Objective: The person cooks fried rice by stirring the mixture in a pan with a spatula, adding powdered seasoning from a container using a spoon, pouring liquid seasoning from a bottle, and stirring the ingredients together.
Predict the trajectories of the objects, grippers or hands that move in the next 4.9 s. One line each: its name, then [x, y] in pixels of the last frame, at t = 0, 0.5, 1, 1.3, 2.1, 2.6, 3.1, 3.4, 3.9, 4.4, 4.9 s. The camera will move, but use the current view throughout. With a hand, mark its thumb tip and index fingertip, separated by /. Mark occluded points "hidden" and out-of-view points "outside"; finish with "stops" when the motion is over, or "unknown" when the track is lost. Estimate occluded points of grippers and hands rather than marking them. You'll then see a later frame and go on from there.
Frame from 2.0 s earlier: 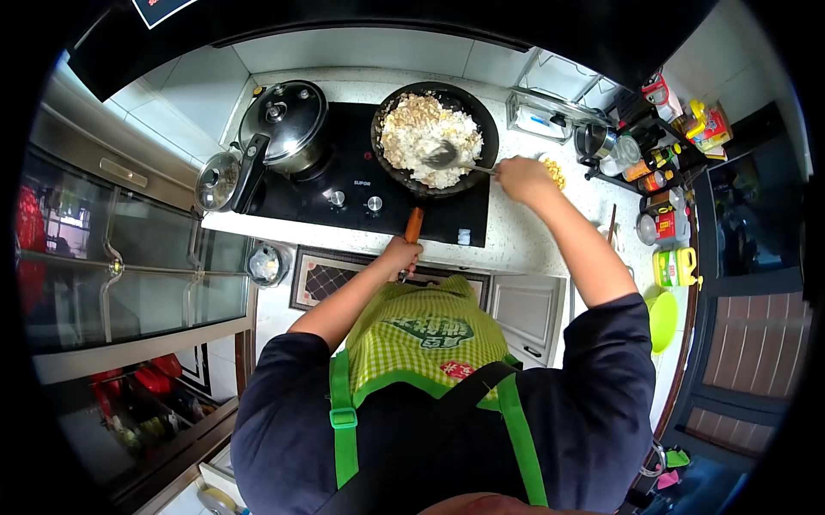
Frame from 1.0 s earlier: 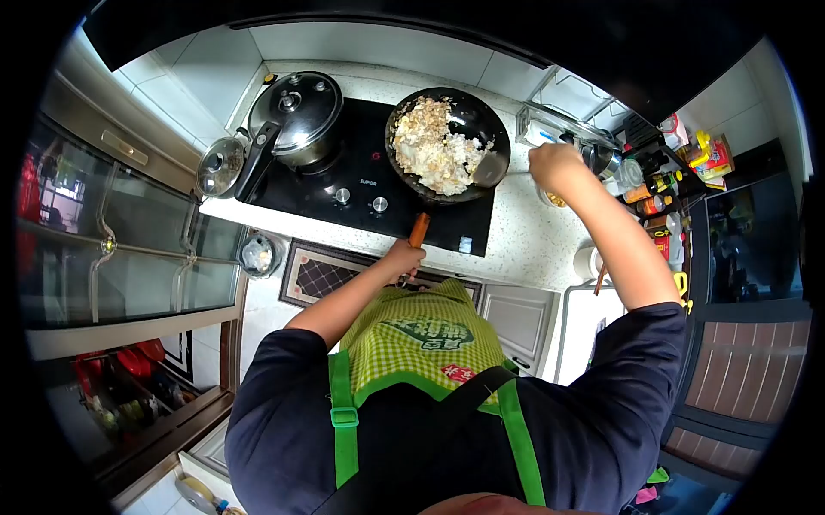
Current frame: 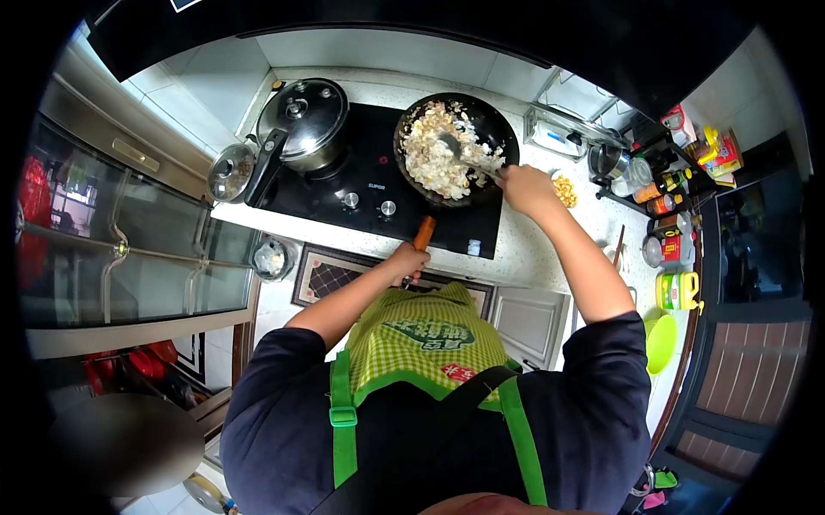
metal spatula: [474, 161] [470, 189] [491, 174] [490, 166] [505, 170] [492, 141] [493, 158] [479, 180] [481, 172] [490, 198] [483, 157]
left hand: [430, 259]/[423, 259] [433, 261]/[427, 260] [439, 262]/[434, 260] [444, 262]/[437, 261] [443, 262]/[437, 262] [441, 261]/[434, 260] [440, 260]/[433, 260] [442, 260]/[434, 262] [447, 261]/[440, 260] stops
right hand: [506, 183]/[509, 185] [505, 203]/[505, 200] [520, 204]/[521, 204] [511, 186]/[519, 187] [531, 189]/[533, 191] [524, 163]/[525, 164] [514, 181]/[515, 180] [513, 207]/[516, 209] [506, 193]/[509, 198] [528, 211]/[529, 213] [503, 182]/[509, 179]

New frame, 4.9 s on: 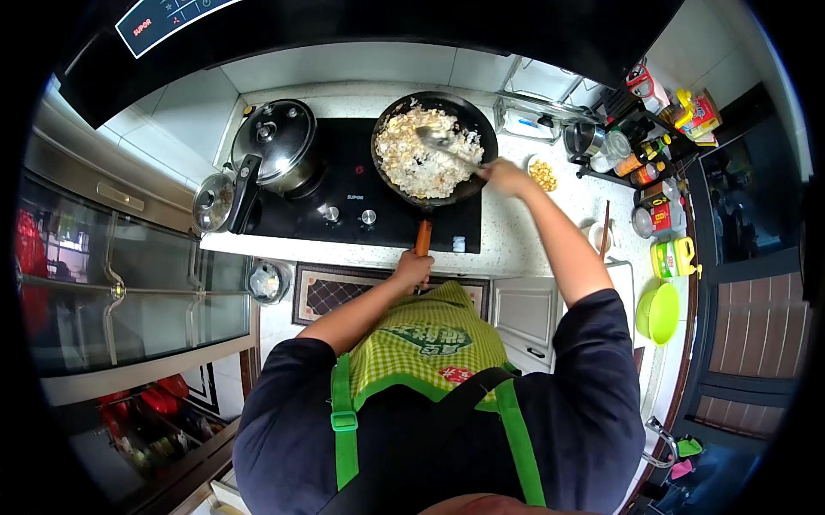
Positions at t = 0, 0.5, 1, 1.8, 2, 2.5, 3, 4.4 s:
metal spatula: [454, 153] [466, 150] [466, 181] [471, 178] [487, 178] [504, 161] [469, 149] [465, 183]
left hand: [434, 259]/[428, 259] [433, 258]/[427, 259] [433, 260]/[427, 261] [434, 260]/[428, 259] [430, 260]/[425, 259] [424, 265]/[417, 262] [428, 255]/[417, 257] [429, 225]/[436, 249]
right hand: [477, 174]/[484, 170] [496, 165]/[499, 165] [507, 187]/[509, 190] [505, 197]/[504, 197] [516, 190]/[517, 191] [524, 172]/[526, 169] [509, 172]/[507, 173] [460, 209]/[458, 216]

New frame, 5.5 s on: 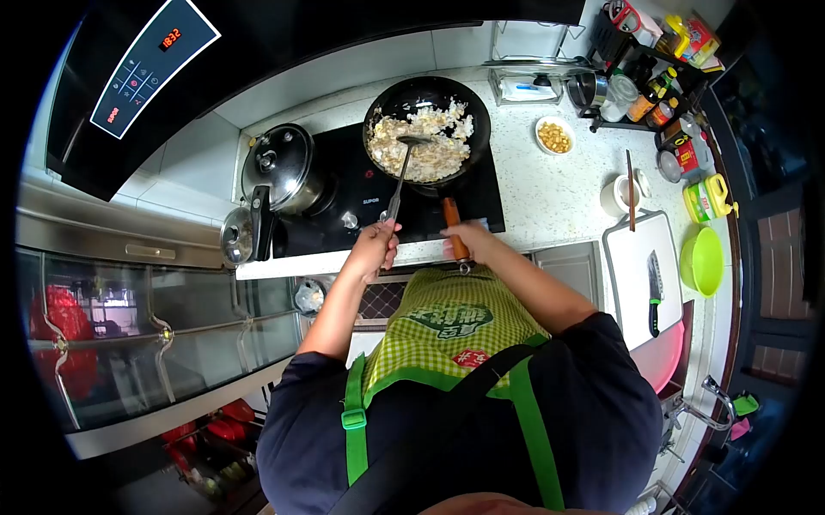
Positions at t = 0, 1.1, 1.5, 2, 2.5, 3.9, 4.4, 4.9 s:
black wok with wooden handle: [427, 134] [427, 130] [437, 139] [424, 127] [441, 143] [440, 140] [429, 142] [438, 139]
metal spatula: [402, 176] [376, 205] [395, 199] [398, 183] [404, 185] [398, 183] [400, 187] [403, 191]
left hand: [393, 220]/[399, 229] [358, 247]/[358, 255] [371, 248]/[382, 245] [381, 249]/[393, 245] [388, 259]/[400, 251] [390, 255]/[402, 246] unknown
right hand: [441, 229]/[447, 234] [455, 229]/[465, 229] [471, 238]/[479, 237] [467, 222]/[475, 225] [483, 247]/[490, 248] [487, 248]/[491, 249] [477, 236]/[482, 237] [483, 249]/[489, 245]

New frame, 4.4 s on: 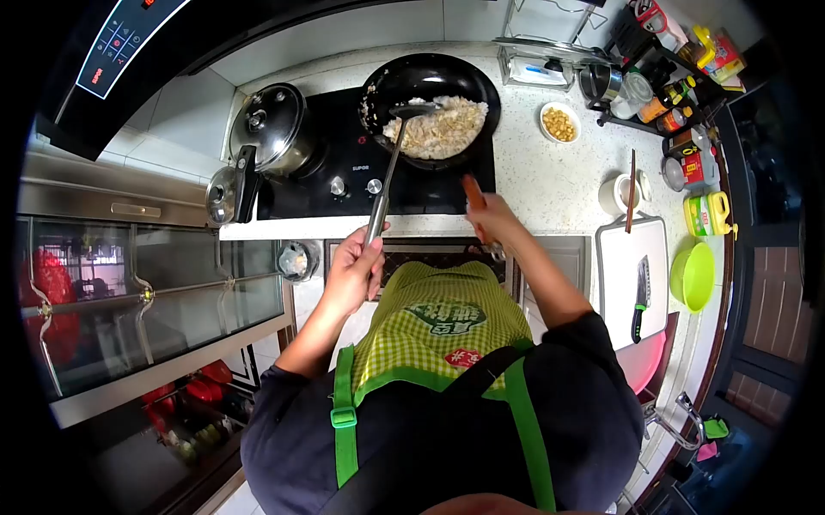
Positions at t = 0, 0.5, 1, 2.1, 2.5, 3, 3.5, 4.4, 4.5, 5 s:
metal spatula: [393, 160] [396, 164] [405, 161] [414, 153] [409, 145] [419, 151] [439, 153] [464, 111] [448, 114] [444, 112]
right hand: [470, 217]/[474, 219] [475, 232]/[481, 228] [457, 212]/[462, 209] [444, 213]/[453, 212] [442, 211]/[454, 210] [434, 207]/[440, 213] [438, 187]/[440, 199] [497, 122]/[505, 125] [482, 126]/[493, 125] [504, 123]/[504, 123]

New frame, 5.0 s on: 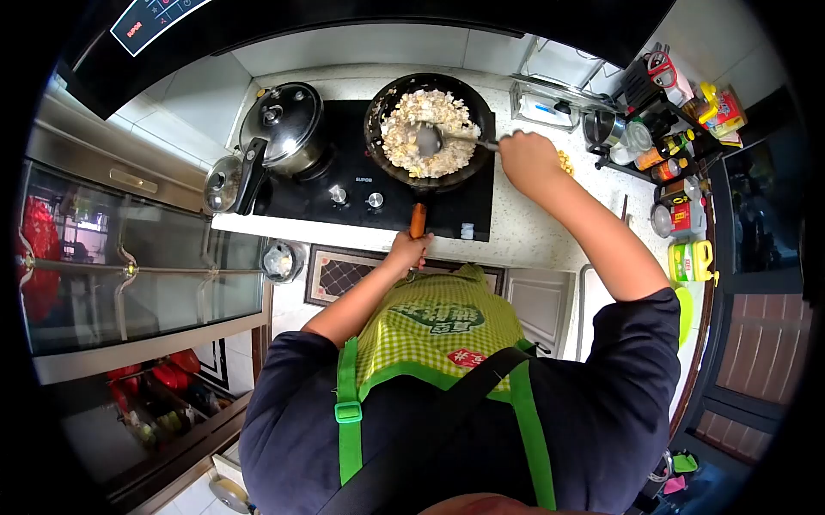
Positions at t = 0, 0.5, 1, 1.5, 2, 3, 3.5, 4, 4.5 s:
metal spatula: [459, 139] [460, 153] [437, 138] [446, 143] [483, 139] [494, 151] [480, 142] [478, 151] [481, 162]
left hand: [432, 235]/[425, 242] [433, 235]/[425, 243] [433, 236]/[427, 244] [433, 237]/[427, 246] [435, 238]/[427, 246] [427, 248]/[416, 251] [431, 232]/[417, 244] [423, 252]/[415, 253] [433, 238]/[427, 236]
right hand: [512, 157]/[512, 157] [502, 161]/[520, 166] [470, 150]/[484, 152] [482, 160]/[487, 159] [517, 136]/[518, 137] [535, 143]/[535, 142] [528, 177]/[530, 177] [528, 199]/[539, 200] [533, 214]/[546, 214]

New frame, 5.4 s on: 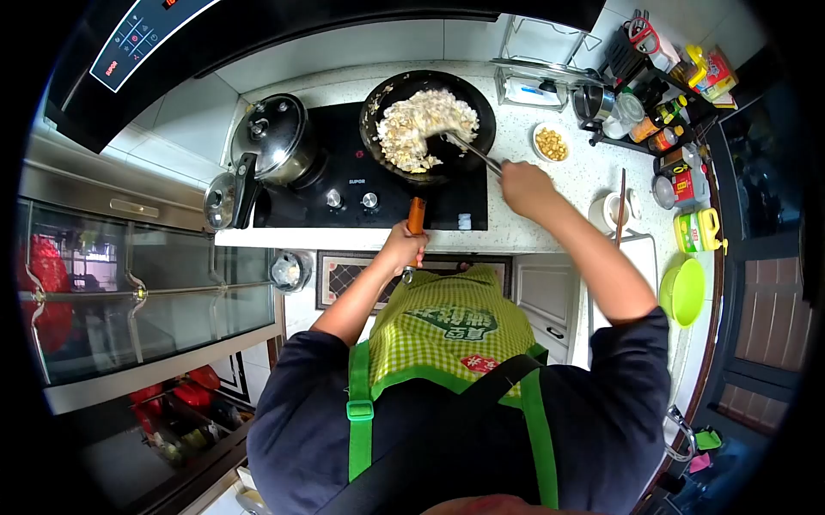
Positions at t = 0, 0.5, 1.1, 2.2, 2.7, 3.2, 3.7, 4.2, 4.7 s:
metal spatula: [467, 147] [462, 142] [471, 154] [479, 170] [477, 175] [482, 163] [472, 157] [475, 176] [473, 168]
left hand: [430, 238]/[424, 233] [435, 227]/[429, 229] [435, 232]/[428, 230] [435, 248]/[431, 244] [433, 245]/[429, 239] [428, 237]/[424, 234] [423, 255]/[418, 245] [417, 256]/[414, 253] [427, 233]/[421, 228]
right hand: [510, 179]/[508, 180] [496, 177]/[497, 183] [511, 198]/[511, 194] [530, 213]/[526, 210] [518, 213]/[513, 199] [516, 201]/[515, 192] [521, 220]/[521, 194] [522, 220]/[520, 198] [512, 213]/[514, 195]

